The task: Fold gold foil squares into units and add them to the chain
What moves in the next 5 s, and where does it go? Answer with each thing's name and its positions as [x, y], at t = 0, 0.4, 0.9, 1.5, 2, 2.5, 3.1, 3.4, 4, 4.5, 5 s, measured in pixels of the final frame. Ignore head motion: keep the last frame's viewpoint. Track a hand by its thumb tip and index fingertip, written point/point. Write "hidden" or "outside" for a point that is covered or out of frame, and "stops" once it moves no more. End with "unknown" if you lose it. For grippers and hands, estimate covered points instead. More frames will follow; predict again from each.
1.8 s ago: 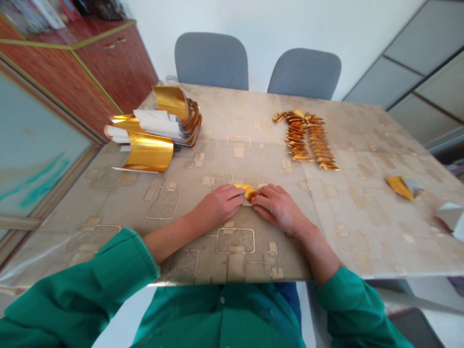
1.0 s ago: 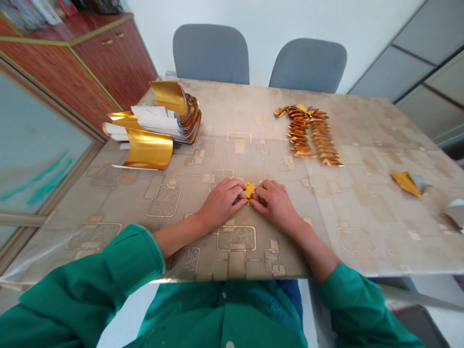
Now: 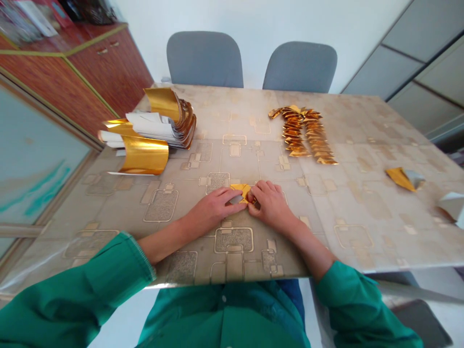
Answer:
left hand: [234, 207]/[245, 205] [230, 207]/[243, 207] [239, 206]/[242, 205] [240, 196]/[239, 200] [237, 195]/[238, 196] [237, 199]/[239, 200] [233, 207]/[240, 200] [233, 207]/[242, 203] [232, 207]/[241, 205] [233, 207]/[242, 203] [233, 209]/[244, 206]

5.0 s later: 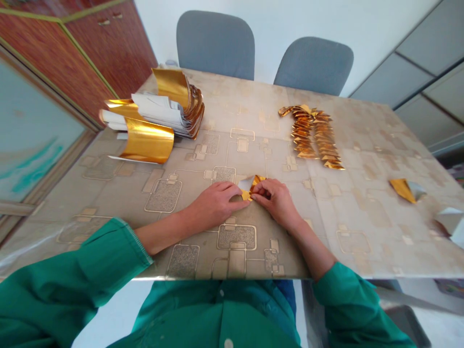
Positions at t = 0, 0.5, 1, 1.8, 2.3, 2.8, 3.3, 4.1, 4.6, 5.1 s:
left hand: [237, 206]/[249, 204] [235, 204]/[246, 203] [237, 205]/[249, 203] [235, 204]/[248, 203] [242, 200]/[243, 199] [246, 199]/[246, 198] [241, 195]/[240, 197] [239, 195]/[237, 195] [235, 189]/[236, 189] [233, 188]/[231, 187]
right hand: [253, 194]/[254, 196] [254, 194]/[257, 197] [254, 193]/[256, 196] [260, 191]/[264, 188] [264, 195]/[260, 195] [260, 194]/[261, 194] [259, 196]/[252, 190] [252, 193]/[251, 195] [251, 187]/[252, 191] [250, 186]/[254, 190]

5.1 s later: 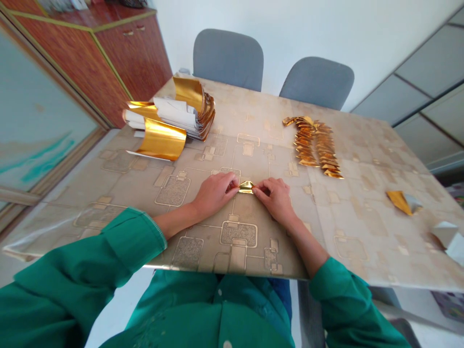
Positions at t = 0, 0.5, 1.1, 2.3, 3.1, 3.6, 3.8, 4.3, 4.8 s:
left hand: [237, 188]/[236, 188] [237, 188]/[235, 188] [241, 190]/[244, 188] [232, 197]/[243, 194] [233, 197]/[244, 195] [229, 196]/[239, 193] [238, 193]/[239, 190] [245, 189]/[246, 188] [241, 186]/[241, 186]
right hand: [253, 188]/[256, 192] [254, 188]/[259, 194] [254, 188]/[255, 188] [252, 194]/[249, 191] [253, 202]/[249, 195] [255, 198]/[251, 195] [248, 192]/[252, 190] [250, 193]/[247, 190] [263, 190]/[253, 190]

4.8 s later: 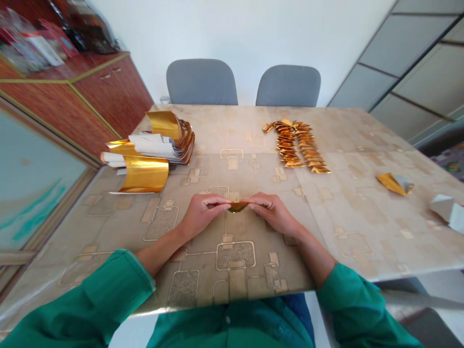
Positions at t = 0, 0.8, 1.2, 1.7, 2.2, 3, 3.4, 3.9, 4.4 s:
left hand: [229, 203]/[231, 203] [236, 205]/[239, 206] [234, 202]/[235, 203] [241, 200]/[243, 190] [236, 203]/[242, 191] [234, 202]/[241, 194] [237, 205]/[242, 195] [232, 203]/[241, 198] [233, 206]/[230, 201]
right hand: [251, 204]/[242, 205] [248, 200]/[248, 206] [249, 201]/[251, 207] [245, 206]/[244, 208] [241, 210]/[236, 203] [237, 214]/[234, 203] [240, 210]/[234, 199] [243, 205]/[235, 201] [243, 207]/[242, 198]

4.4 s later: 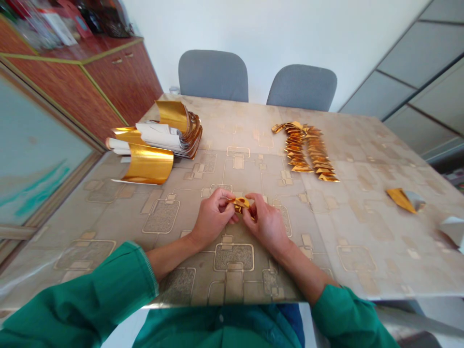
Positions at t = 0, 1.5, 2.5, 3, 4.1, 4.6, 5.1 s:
folded gold foil unit: [241, 204] [241, 207] [242, 206] [258, 195] [332, 186] [330, 181] [330, 181]
left hand: [236, 206]/[233, 201] [233, 213]/[237, 208] [235, 211]/[237, 206] [240, 208]/[241, 195] [238, 210]/[242, 211] stops
right hand: [246, 208]/[245, 199] [253, 207]/[248, 206] [252, 207]/[247, 206] [271, 192]/[267, 191] [339, 186]/[336, 185] [337, 184]/[338, 182] [336, 184]/[337, 184]

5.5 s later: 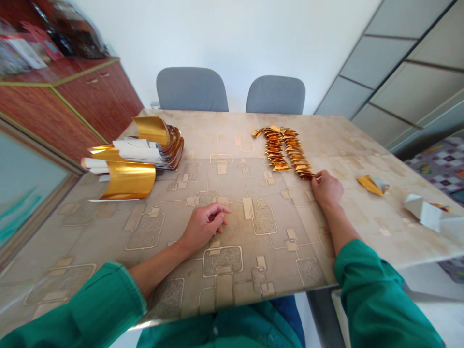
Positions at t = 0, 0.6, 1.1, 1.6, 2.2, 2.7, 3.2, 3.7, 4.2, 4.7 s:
white-backed gold foil square: [152, 130] [152, 130] [152, 130] [152, 130] [152, 129] [148, 129] [189, 188] [232, 211] [238, 212] [232, 206]
left hand: [225, 215]/[229, 215] [225, 215]/[229, 216] [225, 215]/[229, 215] [219, 208]/[225, 209] [134, 133]/[137, 135] [132, 137]/[121, 131] [175, 177]/[185, 178] [216, 197]/[226, 188] [237, 235]/[231, 218] [231, 221]/[235, 220]
right hand: [314, 179]/[316, 177] [312, 184]/[308, 180] [312, 185]/[306, 179] [316, 185]/[311, 182] [308, 185]/[303, 180] [308, 184]/[302, 180] [303, 183]/[297, 179] [293, 184]/[287, 182] [258, 195]/[249, 194] [239, 210]/[237, 213]

